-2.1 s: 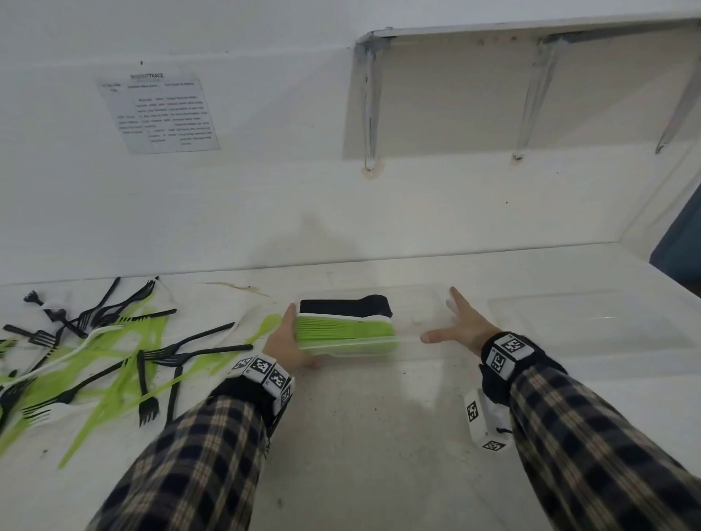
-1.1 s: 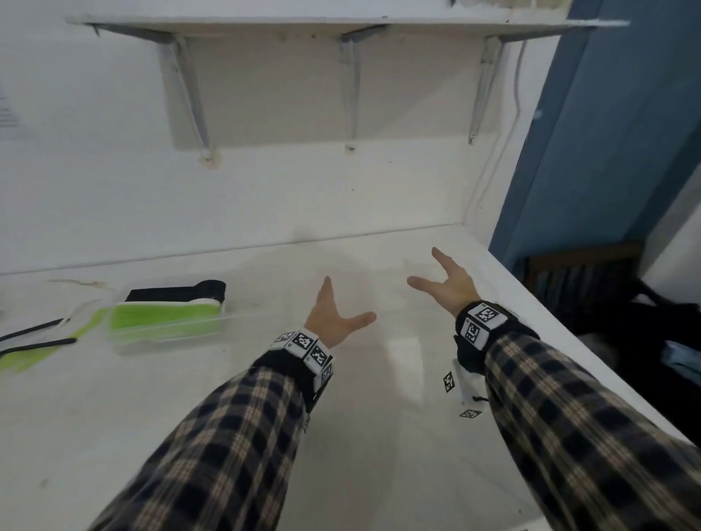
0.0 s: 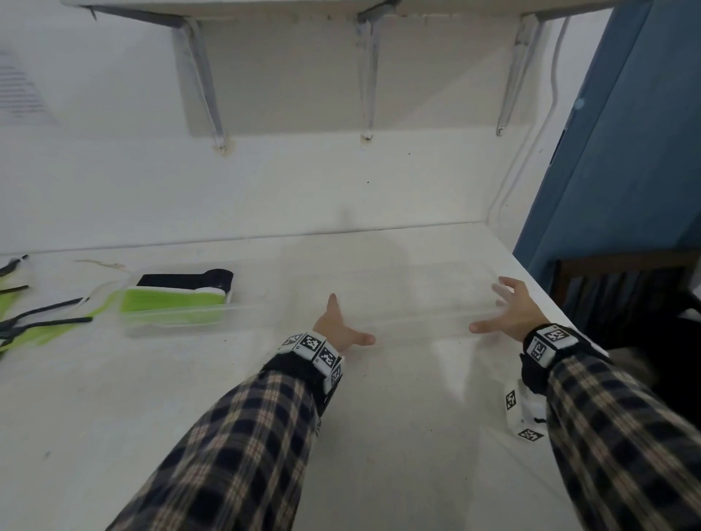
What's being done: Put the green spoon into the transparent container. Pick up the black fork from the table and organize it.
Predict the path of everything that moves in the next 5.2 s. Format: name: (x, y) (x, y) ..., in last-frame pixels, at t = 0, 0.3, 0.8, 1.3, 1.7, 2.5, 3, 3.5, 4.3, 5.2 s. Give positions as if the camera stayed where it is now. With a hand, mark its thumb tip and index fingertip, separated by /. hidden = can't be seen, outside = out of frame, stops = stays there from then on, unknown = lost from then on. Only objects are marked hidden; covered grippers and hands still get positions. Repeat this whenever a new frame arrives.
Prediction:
empty transparent container: (414, 302) (416, 301) (409, 302) (393, 306) (356, 340) (211, 369) (207, 373) (206, 374) (251, 371) (251, 371)
bunch of black forks: outside outside outside outside outside outside outside outside outside (12, 378)
small bunch of black forks: (49, 322) (49, 322) (49, 322) (49, 322) (49, 322) (49, 322) (49, 322) (49, 322) (49, 322) (37, 335)
left hand: (373, 339)/(328, 296) (365, 347)/(327, 298) (349, 348)/(320, 296) (313, 360)/(297, 304) (253, 406)/(247, 335) (65, 454)/(76, 380) (49, 469)/(67, 397) (31, 462)/(66, 396) outside/(3, 363) outside/(22, 355)
right hand: (470, 331)/(497, 284) (474, 334)/(498, 280) (464, 338)/(490, 281) (440, 352)/(475, 289) (398, 402)/(443, 332) (231, 433)/(285, 350) (215, 434)/(267, 355) (188, 386)/(246, 343) outside (23, 330)/(35, 326)

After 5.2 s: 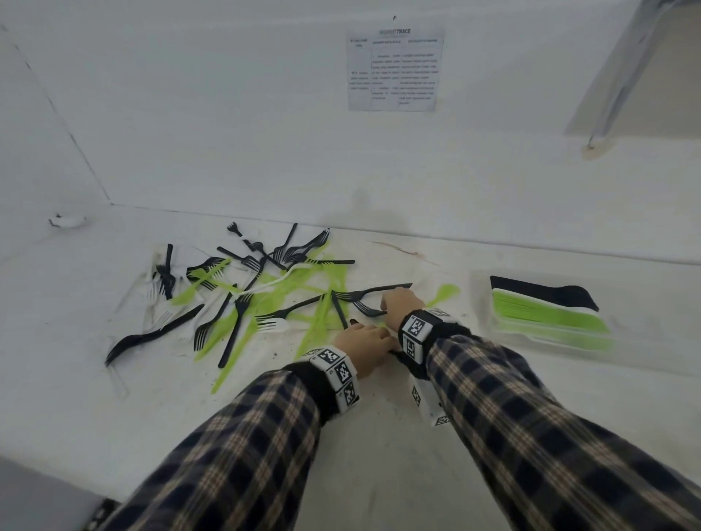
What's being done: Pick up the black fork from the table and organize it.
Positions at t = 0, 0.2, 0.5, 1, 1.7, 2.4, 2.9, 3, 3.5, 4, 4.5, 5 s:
bunch of black forks: (394, 355) (399, 363) (374, 311) (322, 314) (243, 254) (240, 301) (214, 282) (210, 275) (221, 293) (217, 292) (206, 283) (206, 266)
small bunch of black forks: (375, 311) (380, 309) (397, 284) (394, 276) (363, 279) (289, 299) (299, 276) (300, 269) (295, 249) (274, 259) (232, 278) (255, 268)
left hand: (385, 348)/(396, 334) (387, 350)/(392, 341) (374, 313)/(374, 312) (315, 308)/(334, 301) (251, 260)/(248, 260) (245, 325)/(231, 322) (218, 293)/(210, 305) (208, 286)/(212, 293) (222, 308)/(206, 307) (220, 310)/(202, 308) (217, 293)/(205, 295) (219, 264)/(219, 290)
right hand: (390, 309)/(386, 304) (393, 302)/(391, 304) (408, 285)/(406, 287) (399, 277)/(401, 283) (369, 279)/(374, 285) (288, 306)/(291, 303) (295, 286)/(303, 279) (297, 278)/(308, 276) (286, 255)/(292, 259) (264, 264)/(269, 266) (215, 303)/(216, 287) (233, 288)/(248, 284)

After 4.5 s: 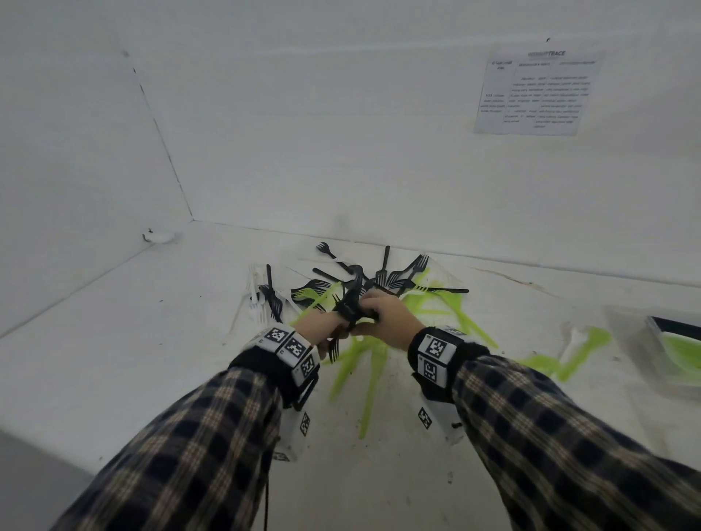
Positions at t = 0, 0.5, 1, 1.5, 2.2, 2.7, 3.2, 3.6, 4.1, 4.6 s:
bunch of black forks: (342, 312) (342, 294) (336, 286) (338, 293) (335, 294) (323, 289) (335, 287) (344, 284) (348, 288) (358, 287)
small bunch of black forks: (359, 307) (390, 297) (375, 297) (367, 296) (354, 290) (356, 291) (361, 286) (362, 285) (372, 287) (382, 288)
left hand: (347, 322)/(342, 325) (355, 293)/(351, 319) (336, 291)/(349, 312) (342, 284)/(354, 295) (333, 290)/(347, 292) (331, 287)/(333, 298) (336, 289)/(347, 286) (345, 290)/(354, 298) (351, 297)/(362, 289) (362, 304)/(372, 299)
right hand: (351, 335)/(348, 316) (372, 319)/(391, 316) (351, 307)/(367, 311) (341, 302)/(349, 307) (336, 292)/(339, 298) (345, 289)/(346, 303) (344, 284)/(346, 289) (347, 284)/(342, 295) (354, 282)/(353, 287) (363, 294)/(361, 296)

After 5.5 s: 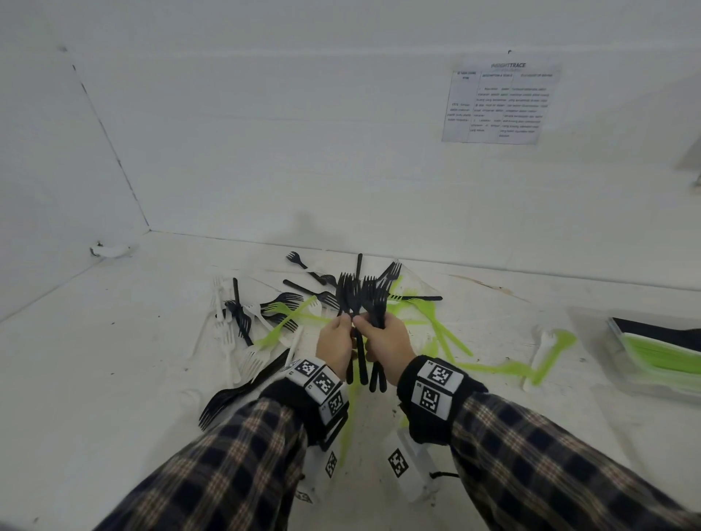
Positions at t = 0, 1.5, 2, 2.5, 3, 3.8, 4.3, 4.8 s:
bunch of black forks: (350, 310) (337, 312) (264, 302) (214, 301) (220, 289) (237, 286) (285, 291) (276, 289)
pair of black forks: (241, 391) (241, 391) (242, 383) (242, 376) (261, 359) (287, 290) (289, 290) hidden
left hand: (346, 315)/(365, 321) (350, 332)/(358, 331) (274, 319)/(280, 318) (219, 315)/(225, 308) (225, 300)/(233, 296) (239, 299)/(247, 294) (285, 294)/(295, 298) (283, 295)/(285, 302)
right hand: (355, 318)/(358, 322) (347, 314)/(335, 328) (300, 332)/(290, 333) (260, 365)/(259, 360) (269, 359)/(267, 354) (297, 303)/(302, 301) (288, 300)/(293, 307) (323, 308)/(322, 299)

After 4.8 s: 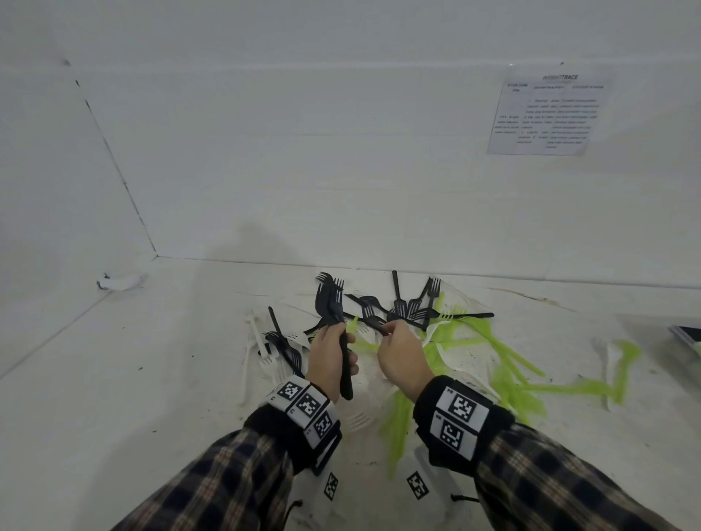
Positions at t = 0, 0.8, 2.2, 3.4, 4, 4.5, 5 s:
bunch of black forks: (336, 320) (268, 321) (264, 314) (278, 310) (309, 322) (272, 320) (263, 329)
few black plastic forks: (283, 343) (295, 343) (317, 319) (346, 271) (329, 283) (321, 332) (312, 346)
left hand: (343, 325)/(348, 334) (275, 330)/(280, 336) (270, 323)/(276, 327) (288, 324)/(291, 329) (322, 324)/(320, 332) (290, 335)/(287, 337) (285, 344)/(276, 348)
right hand: (388, 336)/(382, 326) (296, 344)/(298, 347) (335, 324)/(321, 322) (335, 284)/(338, 285) (317, 300)/(321, 300) (328, 351)/(329, 349) (325, 359)/(330, 355)

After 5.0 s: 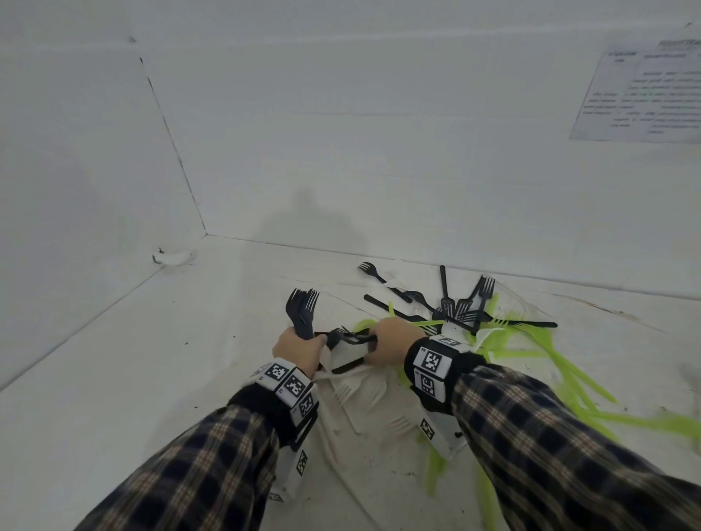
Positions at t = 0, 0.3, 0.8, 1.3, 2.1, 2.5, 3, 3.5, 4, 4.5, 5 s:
bunch of black forks: (303, 317) (328, 323) (339, 311) (338, 275) (432, 323) (477, 346) (494, 355) (499, 358) (456, 341) (394, 336) (387, 332)
few black plastic forks: (353, 339) (359, 341) (388, 317) (416, 283) (482, 333) (516, 347) (532, 361) (517, 350) hidden hidden hidden
left hand: (325, 335)/(316, 338) (335, 350)/(327, 347) (343, 334)/(332, 336) (349, 285)/(345, 291) (452, 318)/(451, 342) (485, 349)/(502, 356) (506, 358)/(518, 374) (509, 362)/(521, 357) (464, 342)/(471, 341) (404, 319)/(411, 329) (399, 337)/(404, 333)
right hand: (365, 354)/(370, 351) (370, 352)/(375, 351) (384, 340)/(396, 331) (410, 296)/(406, 304) (464, 332)/(473, 348) (502, 349)/(498, 356) (527, 373)/(513, 368) (519, 368)/(503, 371) (476, 342)/(469, 335) (410, 312)/(403, 316) (390, 316)/(393, 313)

